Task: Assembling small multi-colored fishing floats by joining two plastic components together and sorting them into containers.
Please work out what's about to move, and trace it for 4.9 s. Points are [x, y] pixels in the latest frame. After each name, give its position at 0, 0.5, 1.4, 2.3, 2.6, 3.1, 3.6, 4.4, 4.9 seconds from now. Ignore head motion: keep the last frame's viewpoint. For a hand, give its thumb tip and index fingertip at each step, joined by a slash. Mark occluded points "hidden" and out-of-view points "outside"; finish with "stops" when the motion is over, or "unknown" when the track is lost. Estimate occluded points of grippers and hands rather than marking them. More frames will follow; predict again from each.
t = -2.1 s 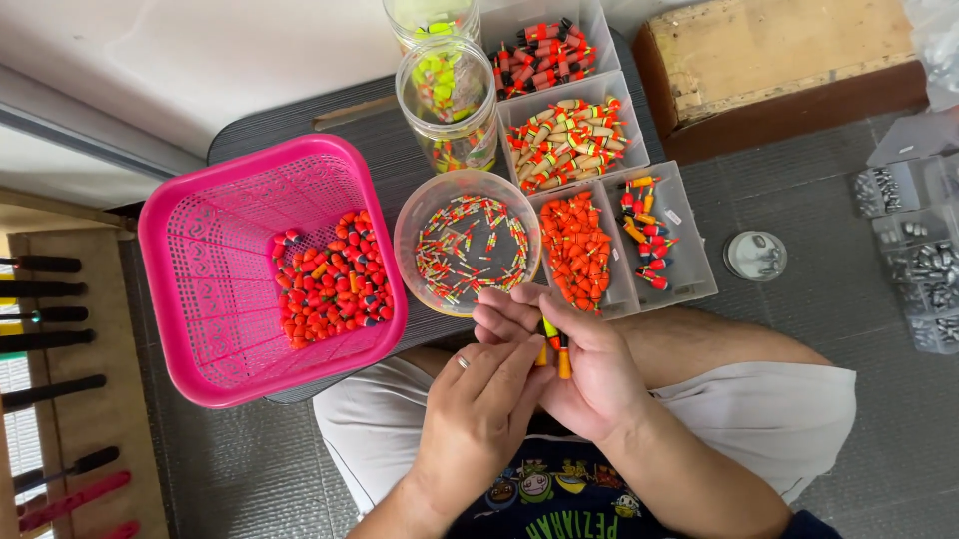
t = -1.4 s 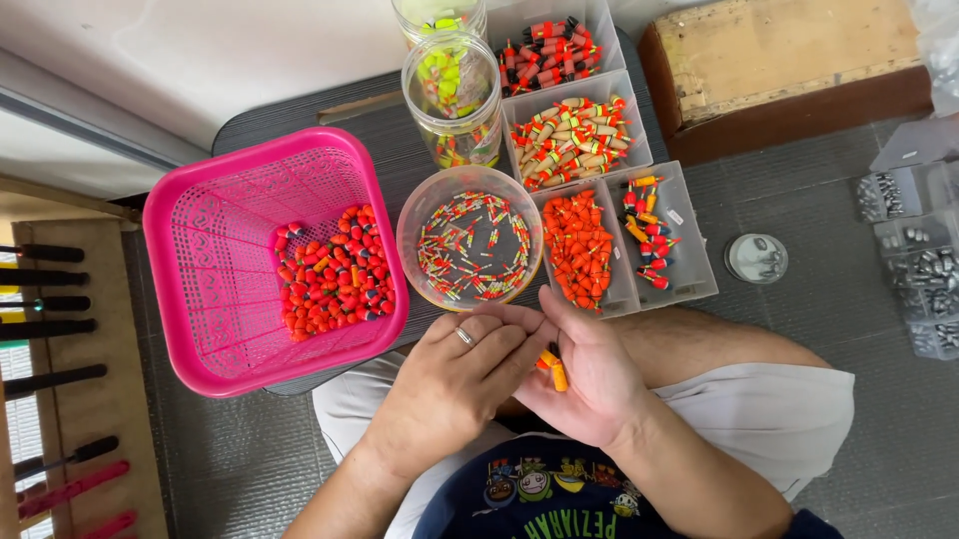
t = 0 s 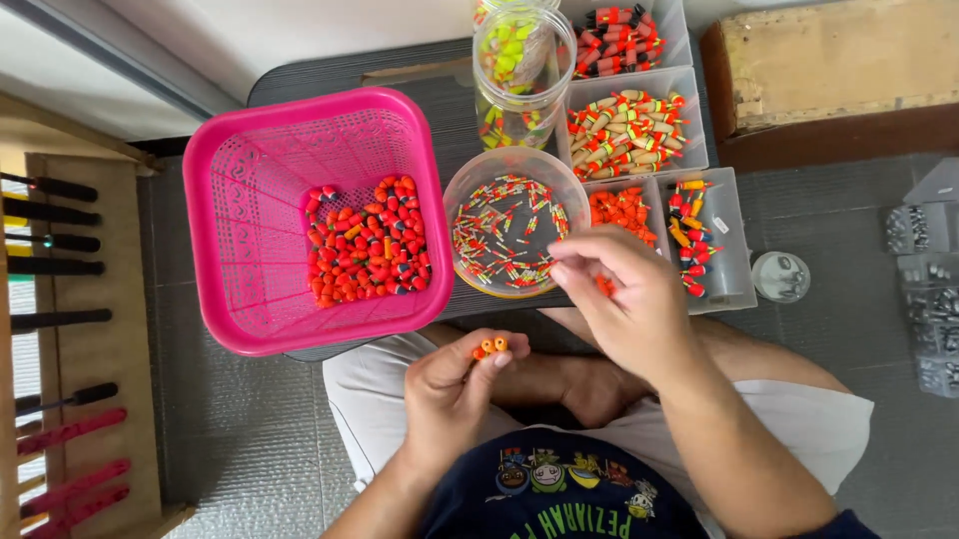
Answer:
yellow-green float body: [478, 353] [489, 338] [481, 332] [493, 324] [494, 325] [502, 330] [498, 322] [500, 330] [508, 317]
orange float body with black base: [489, 347] [499, 334] [491, 327] [503, 317] [504, 318] [511, 323] [509, 315] [509, 326] [519, 312]
orange float body: [501, 344] [511, 328] [501, 323] [513, 314] [514, 313] [520, 317] [520, 312] [527, 310] [531, 309]
small striped float tip: hidden hidden hidden [543, 275] [522, 305] [526, 303] [529, 302] [521, 303] [517, 303]
left hand: [509, 354]/[518, 342] [522, 337]/[518, 317] [510, 332]/[507, 314] [520, 323]/[518, 307] [518, 322]/[518, 307] [513, 326]/[517, 312] [519, 322]/[521, 309] [525, 333]/[525, 317] [529, 324]/[532, 315]
right hand: [555, 274]/[547, 256] [519, 222]/[527, 236] [509, 225]/[511, 228] [542, 286]/[536, 267] [532, 303]/[525, 277] [532, 305]/[526, 320] [537, 302]/[528, 286] [515, 319]/[508, 326] [533, 295]/[512, 287]

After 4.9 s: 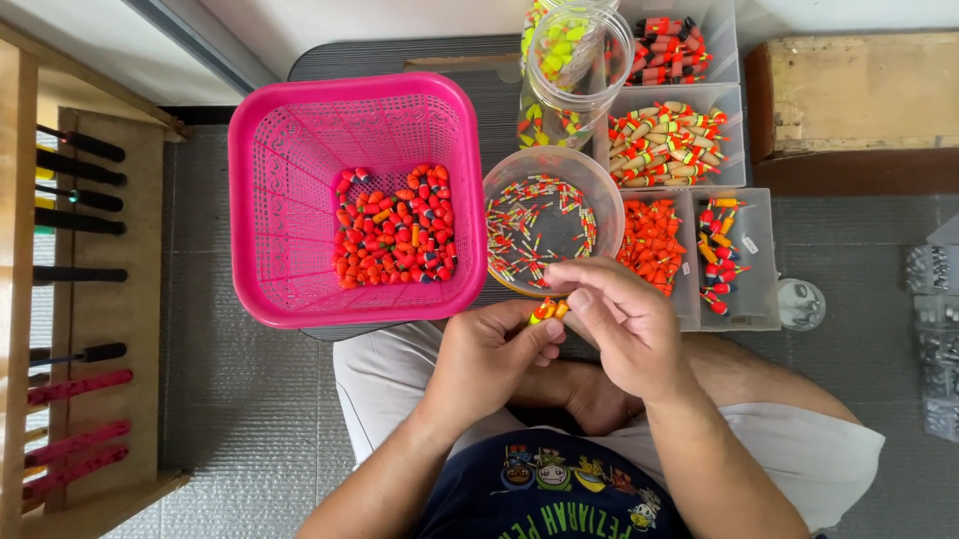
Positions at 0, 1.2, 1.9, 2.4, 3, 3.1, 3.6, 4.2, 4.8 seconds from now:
yellow-green float body: [536, 316] [631, 215] hidden hidden hidden hidden hidden hidden hidden
orange float body with black base: [548, 311] [535, 319] [510, 320] [508, 318] [526, 326] [527, 327] [530, 328] [540, 319] [600, 252]
orange float body: [560, 310] [548, 318] [522, 317] [520, 315] [535, 326] [536, 327] hidden hidden [536, 324]
small striped float tip: [547, 302] [637, 185] hidden hidden hidden hidden hidden hidden hidden
small striped float tip: hidden hidden hidden hidden [531, 316] [531, 318] [540, 312] [550, 307] [619, 240]
left hand: [558, 325]/[561, 316] [549, 332]/[555, 329] [528, 332]/[530, 316] [532, 327]/[528, 309] [543, 333]/[539, 315] [544, 334]/[541, 316] [538, 340]/[545, 321] [548, 335]/[556, 326] [537, 341]/[538, 327]
right hand: [571, 296]/[549, 285] [645, 190]/[641, 151] [530, 231]/[528, 232] [510, 238]/[517, 237] [537, 311]/[529, 306] [537, 311]/[530, 309] [550, 314]/[538, 315] [556, 313]/[543, 296] [615, 253]/[606, 242]

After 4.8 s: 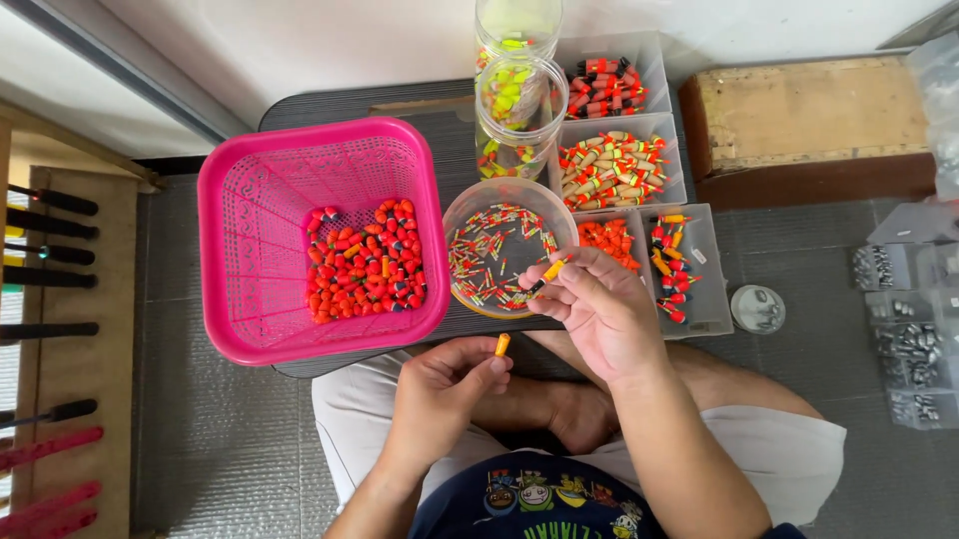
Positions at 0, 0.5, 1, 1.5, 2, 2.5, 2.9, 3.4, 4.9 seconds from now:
orange float body with black base: [551, 271] [713, 227] [711, 228] hidden hidden hidden hidden hidden hidden
orange float body: [502, 344] [489, 346] [495, 351] [490, 349] [481, 353] stops
small striped float tip: [568, 259] [736, 222] hidden hidden hidden hidden hidden hidden hidden
left hand: [503, 361]/[504, 347] [488, 362]/[492, 345] [491, 366]/[496, 349] [488, 366]/[490, 348] [484, 373]/[482, 348] stops
right hand: [566, 271]/[556, 262] [727, 232]/[724, 222] [725, 228]/[726, 218] [726, 224]/[726, 216] [505, 264]/[503, 274] [506, 252]/[500, 260] [491, 261]/[485, 267] [477, 255]/[468, 257] [504, 251]/[500, 259]

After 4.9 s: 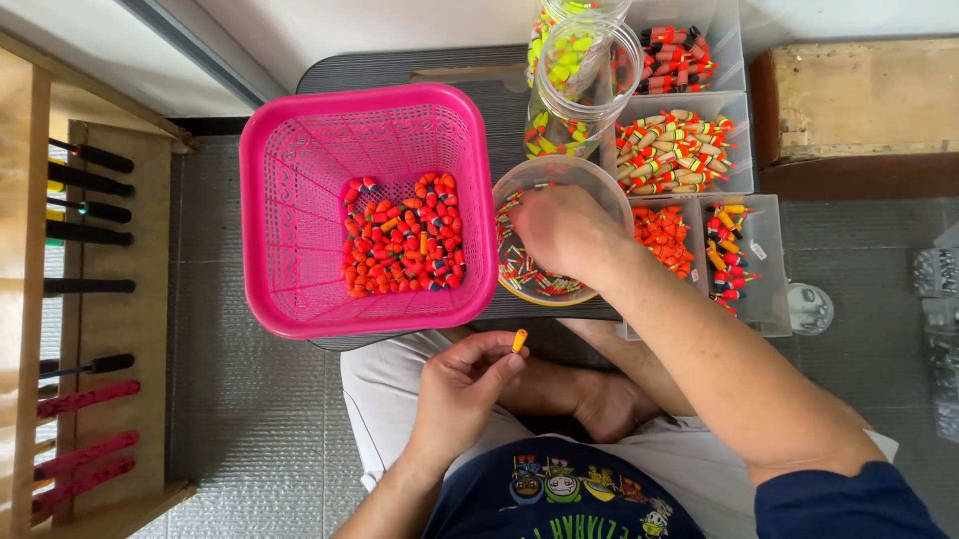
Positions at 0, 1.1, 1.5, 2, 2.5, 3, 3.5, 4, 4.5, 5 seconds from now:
small striped float tip: hidden [545, 302] [540, 320] [541, 335] hidden hidden hidden hidden hidden hidden
small striped float tip: hidden hidden hidden hidden hidden hidden [531, 276] [529, 324] hidden hidden
right hand: [547, 234]/[541, 241] [560, 298]/[552, 296] [552, 313]/[545, 310] [554, 326]/[546, 332] [566, 211]/[550, 211] [568, 235]/[570, 250] [542, 268]/[536, 270] [541, 314]/[533, 320] [547, 321]/[538, 321] [546, 236]/[533, 237]

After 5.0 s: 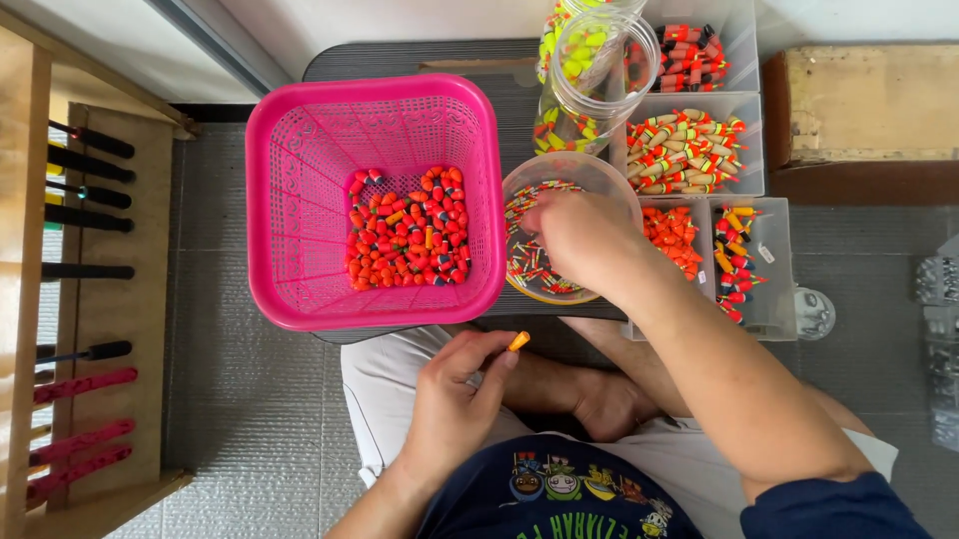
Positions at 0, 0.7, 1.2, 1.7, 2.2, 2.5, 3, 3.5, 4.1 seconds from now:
orange float body: [518, 341] [514, 324] [531, 321] [537, 325] [540, 330] [536, 331] [543, 326] [549, 343] [565, 309]
small striped float tip: hidden hidden [545, 309] [551, 314] [555, 321] [547, 323] [559, 319] [560, 342] [583, 300]
left hand: [512, 355]/[520, 338] [512, 338]/[516, 322] [530, 335]/[536, 318] [532, 339]/[539, 321] [529, 342]/[538, 325] [522, 346]/[532, 326] [528, 338]/[540, 319] [539, 351]/[545, 334] [557, 321]/[559, 302]
right hand: [552, 234]/[539, 235] [546, 236]/[538, 228] [554, 299]/[546, 308] [565, 307]/[553, 312] [568, 318]/[558, 323] [562, 319]/[550, 323] [573, 318]/[557, 311] [571, 330]/[572, 348] [649, 275]/[584, 256]

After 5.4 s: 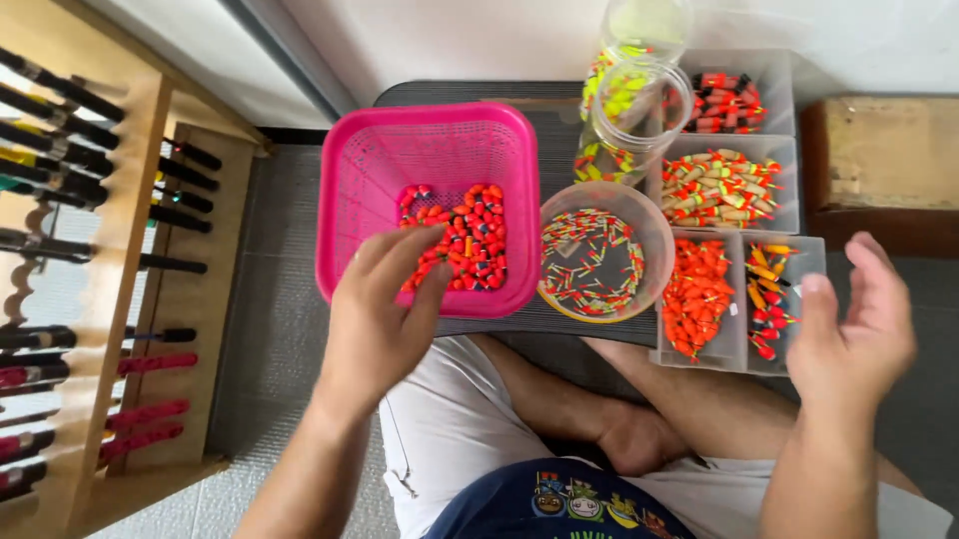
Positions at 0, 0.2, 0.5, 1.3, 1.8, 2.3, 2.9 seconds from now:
red-orange oval float body: hidden hidden hidden hidden [496, 345] [527, 367] [511, 380]
left hand: [442, 267]/[440, 232] [403, 211]/[418, 210] [423, 198]/[429, 208] [450, 193]/[451, 203] [512, 356]/[492, 335] [533, 378]/[528, 364] [516, 389]/[517, 374]
right hand: [819, 276]/[855, 249] [812, 355]/[821, 344] [751, 421]/[744, 412] [706, 408]/[694, 405] [622, 266]/[605, 268] [604, 230]/[600, 242] [597, 243]/[588, 238]

